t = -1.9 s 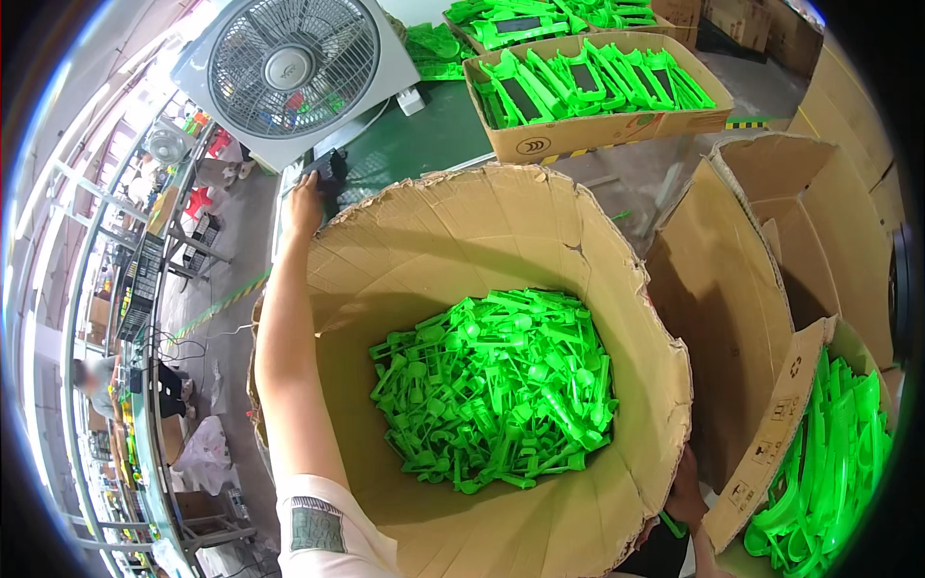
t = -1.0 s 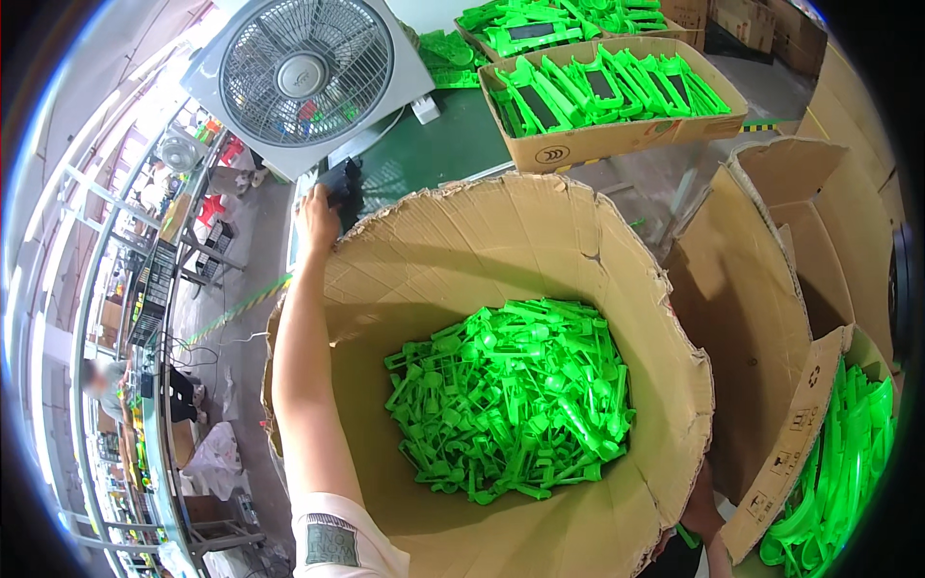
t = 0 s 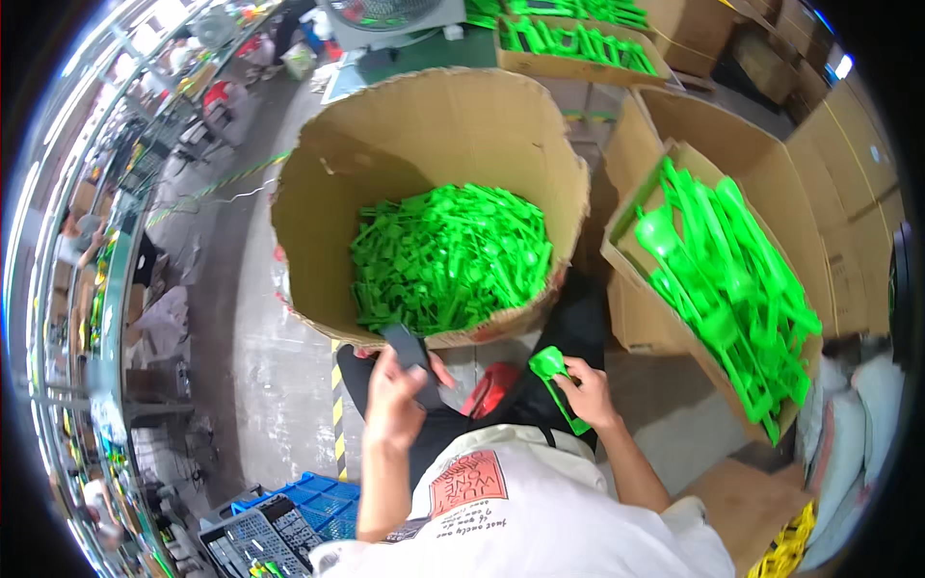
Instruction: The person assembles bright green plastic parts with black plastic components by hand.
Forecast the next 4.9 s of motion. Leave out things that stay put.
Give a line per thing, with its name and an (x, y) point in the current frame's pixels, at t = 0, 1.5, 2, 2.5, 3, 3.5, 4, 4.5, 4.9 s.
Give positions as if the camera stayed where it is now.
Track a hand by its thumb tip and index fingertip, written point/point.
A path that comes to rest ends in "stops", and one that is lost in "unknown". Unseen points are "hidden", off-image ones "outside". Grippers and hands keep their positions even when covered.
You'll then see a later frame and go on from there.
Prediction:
stack of black plastic plates: (409, 355) (437, 416) (405, 398) (403, 373) (409, 364) (409, 351) (400, 364) (395, 369) (397, 355)
green plastic frame: (561, 387) (514, 450) (479, 379) (450, 355) (457, 340) (463, 327) (461, 334) (448, 349) (448, 342)
black plastic plate: hidden (508, 389) (530, 372) (457, 341) (456, 342) (467, 321) (465, 331) (451, 347) (448, 342)
left hand: (422, 369)/(423, 352) (473, 427)/(461, 426) (446, 385)/(436, 379) (433, 361)/(427, 357) (438, 352)/(433, 350) (438, 345)/(429, 340) (435, 354)/(423, 351) (425, 361)/(399, 357) (425, 350)/(383, 348)
right hand: (557, 376)/(561, 359) (509, 412)/(531, 413) (507, 379)/(510, 371) (456, 334)/(467, 315) (455, 334)/(467, 331) (483, 307)/(496, 302) (482, 314)/(501, 290) (464, 339)/(489, 321) (460, 333)/(487, 316)

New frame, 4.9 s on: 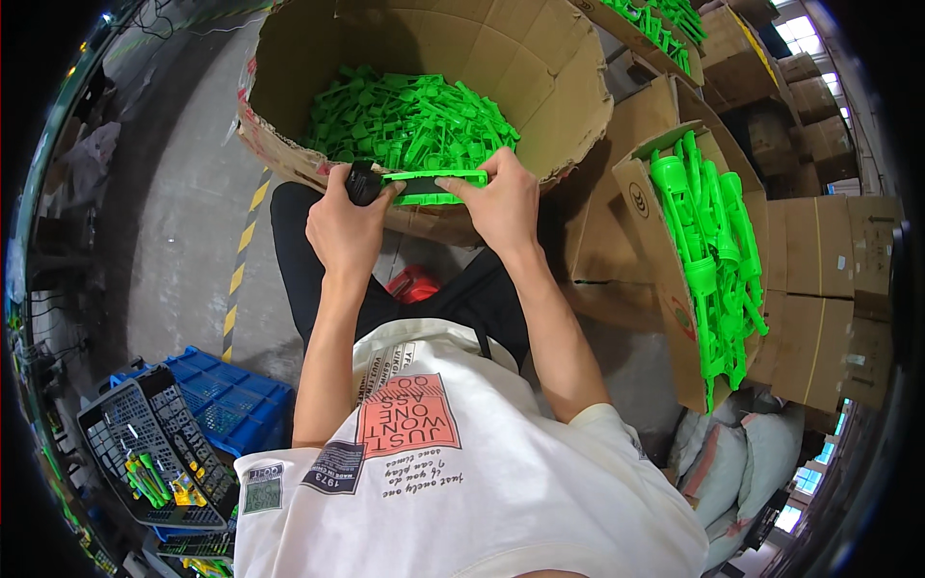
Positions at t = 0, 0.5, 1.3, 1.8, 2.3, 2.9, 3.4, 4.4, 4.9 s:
stack of black plastic plates: (363, 182) (369, 176) (364, 183) (375, 217) (281, 202) (269, 263) (284, 256) (380, 274) (397, 237)
green plastic frame: (428, 186) (428, 179) (435, 191) (447, 239) (697, 25) (653, 12) hidden hidden hidden
black plastic plate: (428, 186) (430, 180) (440, 192) (452, 240) (696, 20) hidden hidden hidden hidden
green plastic frame: hidden hidden hidden hidden hidden hidden hidden (726, 209) (787, 286)
left hand: (400, 185)/(349, 171) (405, 179)/(356, 165) (408, 193)/(355, 174) (414, 230)/(377, 214) (298, 185)/(297, 186) (261, 234)/(271, 244) (290, 251)/(288, 241) (390, 277)/(394, 265) (428, 249)/(424, 233)
right hand: (446, 181)/(481, 175) (448, 175)/(486, 171) (484, 185)/(485, 170) (497, 256)/(507, 229) (689, 33)/(713, 60) outside/(671, 10) (672, 156)/(686, 144) (721, 249)/(733, 235) (829, 334)/(819, 295)

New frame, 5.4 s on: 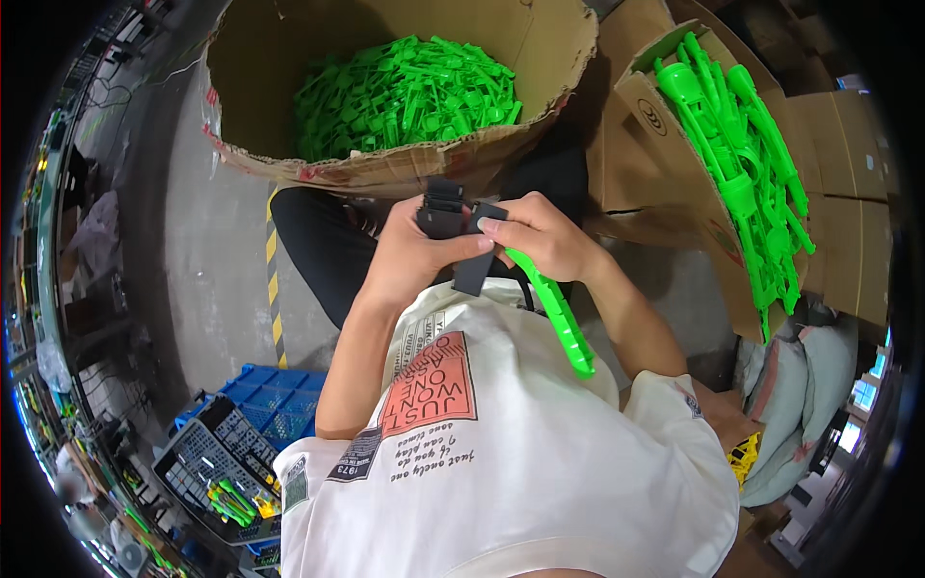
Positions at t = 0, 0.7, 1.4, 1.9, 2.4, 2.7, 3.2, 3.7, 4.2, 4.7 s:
stack of black plastic plates: (441, 212) (450, 260) (360, 227) (355, 185) (356, 189) (355, 187) (352, 188) (349, 184) (352, 174) (354, 171)
green plastic frame: (551, 303) (484, 248) (480, 224) (420, 150) (417, 153) (418, 152) (421, 144) stops
black plastic plate: (478, 249) (470, 163) (518, 138) (473, 104) (441, 132) (433, 142) (411, 150) (425, 136) stops
left hand: (486, 240)/(467, 212) (494, 267)/(489, 253) (401, 214)/(398, 188) (398, 173)/(389, 169) (396, 173)/(384, 176) (395, 172)/(383, 177) (393, 171)/(381, 174) (386, 172)/(373, 173) (397, 163)/(362, 167) (398, 157)/(353, 166)
right hand: (483, 223)/(499, 248) (470, 167)/(476, 193) (520, 138)/(525, 134) (467, 115)/(475, 96) (441, 125)/(455, 99) (436, 131)/(452, 103) (414, 142)/(433, 135) (438, 122)/(457, 111) (432, 128)/(446, 118) (451, 122)/(472, 103)

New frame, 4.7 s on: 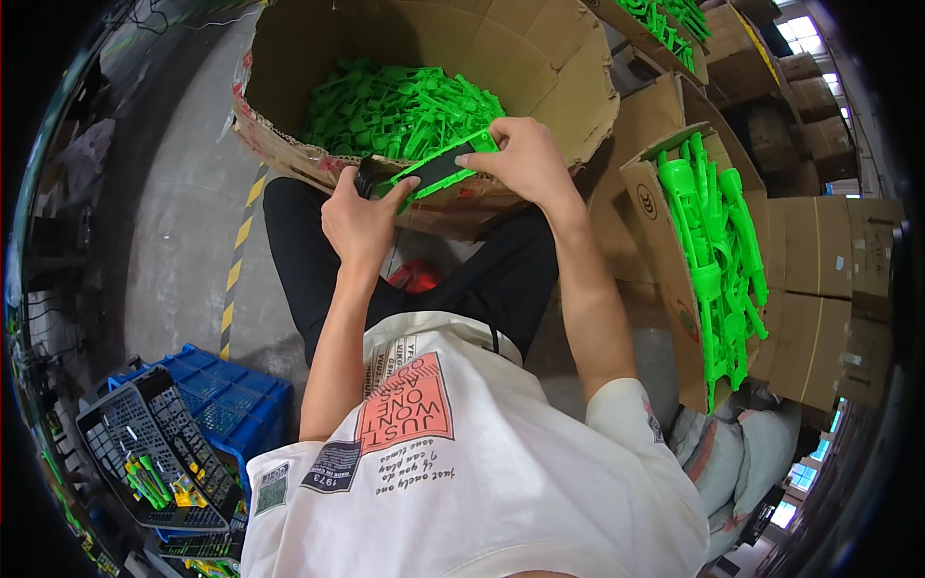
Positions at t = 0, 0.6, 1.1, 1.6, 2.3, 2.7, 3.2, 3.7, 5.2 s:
stack of black plastic plates: (367, 179) (345, 188) (319, 188) (320, 181) (310, 180) (262, 200) (236, 271) (256, 243) (399, 219)
green plastic frame: (435, 168) (430, 175) (403, 193) (400, 186) (395, 187) (346, 139) outside outside hidden
black plastic plate: (439, 166) (440, 173) (412, 194) (411, 186) (405, 188) (542, 24) outside hidden hidden
left hand: (413, 179)/(367, 175) (392, 188)/(370, 176) (371, 187)/(339, 167) (370, 176)/(330, 169) (361, 183)/(335, 167) (286, 168)/(271, 156) (234, 240)/(237, 248) (253, 225)/(258, 224) (431, 216)/(426, 204)
right hand: (471, 162)/(494, 149) (468, 170)/(476, 166) (436, 200)/(458, 191) (435, 188)/(445, 170) (429, 203)/(446, 174) (392, 140)/(401, 139) outside outside (621, 252)/(604, 263)

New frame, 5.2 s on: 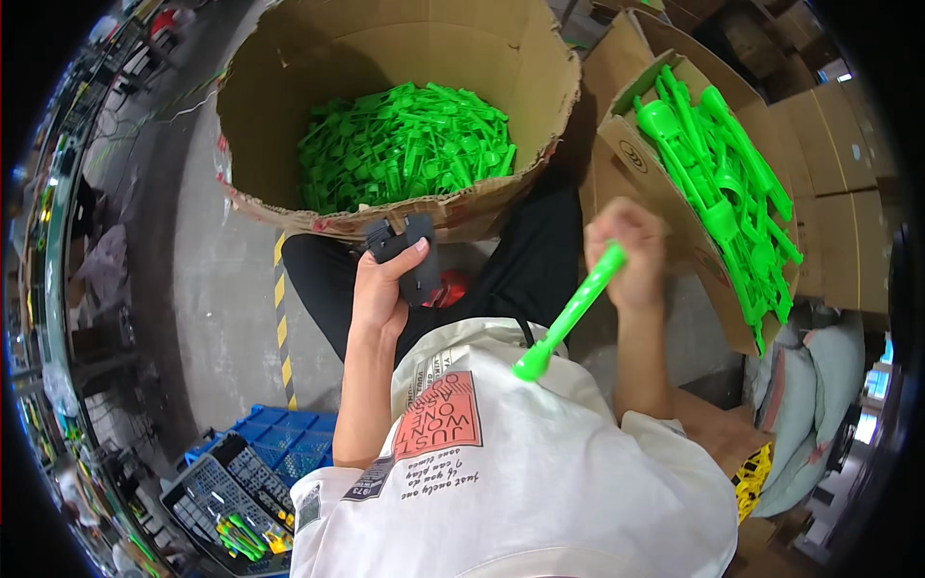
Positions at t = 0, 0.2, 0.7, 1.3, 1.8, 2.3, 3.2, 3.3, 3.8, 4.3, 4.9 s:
stack of black plastic plates: (397, 253) (407, 245) (423, 280) (361, 237) (364, 248) (365, 246) (361, 240) (360, 236) (353, 233) (331, 242) (331, 236)
green plastic frame: (572, 311) (527, 311) (507, 258) (417, 223) (424, 220) (430, 212) (420, 200) (419, 198) (420, 199) (404, 211) (401, 205)
black plastic plate: (421, 256) (448, 253) (530, 184) (434, 177) (431, 201) (429, 218) (426, 195) (425, 193) (426, 195) (410, 207) (410, 201)
left hand: (425, 241)/(419, 230) (451, 248)/(438, 240) (437, 261)/(452, 265) (403, 237)/(391, 229) (402, 235)/(395, 235) (405, 234)/(396, 235) (398, 227)/(387, 227) (396, 222)/(383, 220) (401, 213)/(362, 211) (383, 216)/(334, 223) (379, 210)/(333, 227)
right hand: (612, 223)/(599, 238) (469, 257)/(475, 259) (563, 154)/(533, 171) (432, 187)/(443, 180) (432, 204)/(447, 168) (438, 212)/(453, 209) (434, 188)/(454, 180) (434, 182)/(452, 175) (455, 176)/(466, 154) (441, 192)/(468, 179) (429, 188)/(452, 166)

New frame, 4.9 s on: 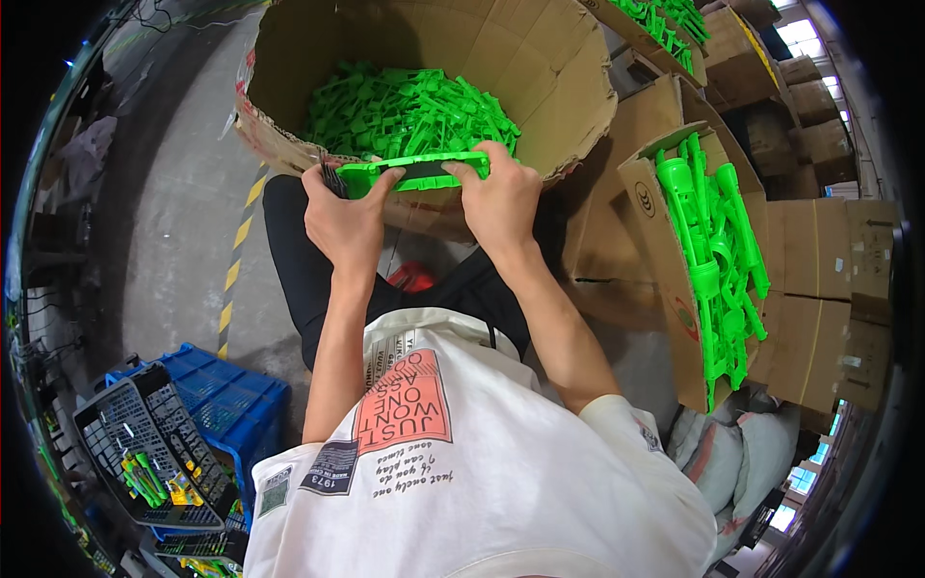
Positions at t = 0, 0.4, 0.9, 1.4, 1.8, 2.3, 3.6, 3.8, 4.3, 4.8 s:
stack of black plastic plates: (332, 179) (324, 181) (345, 165) (332, 166) (374, 169) (416, 203) (426, 214) (427, 221) (437, 247) (464, 298)
green plastic frame: (413, 172) (402, 179) (596, 109) (740, 19) hidden hidden hidden hidden hidden hidden
black plastic plate: (423, 171) (415, 175) (603, 118) (739, 21) hidden hidden hidden hidden hidden hidden
green plastic frame: hidden hidden hidden hidden hidden (677, 202) (463, 353) (463, 350) (456, 345) (453, 346)
black plastic plate: hidden hidden hidden hidden hidden (446, 236) (470, 257) (474, 258) (480, 245) (486, 241)
left hand: (390, 169)/(338, 171) (380, 177)/(337, 172) (379, 154)/(377, 143) (367, 156)/(354, 150) (396, 154)/(393, 145) (449, 217)/(450, 204) (475, 240)/(460, 236) (473, 242)/(460, 239) (465, 221)/(466, 209) (471, 248)/(475, 241)
right hand: (446, 164)/(475, 152) (447, 193)/(456, 147) (619, 180)/(651, 161) (725, 20)/(750, 43) (749, 68)/(760, 81) (692, 223)/(711, 235) (474, 270)/(479, 260) (469, 262)/(464, 257) (470, 269)/(494, 275) (469, 264)/(491, 272)

